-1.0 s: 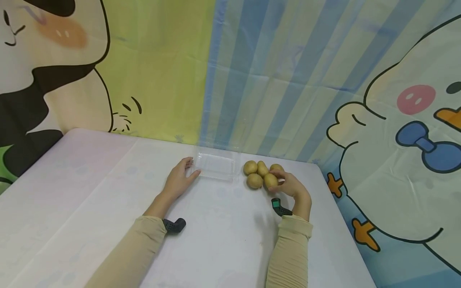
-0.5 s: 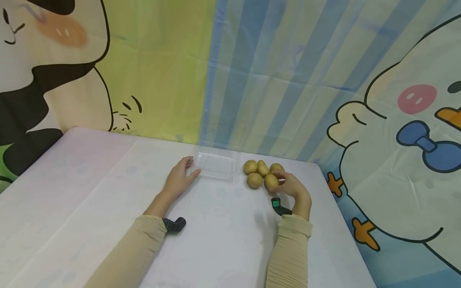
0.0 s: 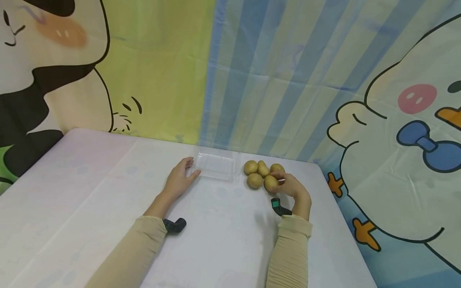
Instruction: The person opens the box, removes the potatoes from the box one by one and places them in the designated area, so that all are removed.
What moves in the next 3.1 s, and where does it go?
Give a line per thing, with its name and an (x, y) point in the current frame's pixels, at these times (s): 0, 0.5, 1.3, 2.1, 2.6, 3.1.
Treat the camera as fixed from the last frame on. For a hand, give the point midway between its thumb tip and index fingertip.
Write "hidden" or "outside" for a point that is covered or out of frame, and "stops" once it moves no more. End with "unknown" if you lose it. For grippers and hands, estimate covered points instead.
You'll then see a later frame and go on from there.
left hand: (193, 164) (194, 164) (194, 165) (188, 164) (186, 160) (184, 158)

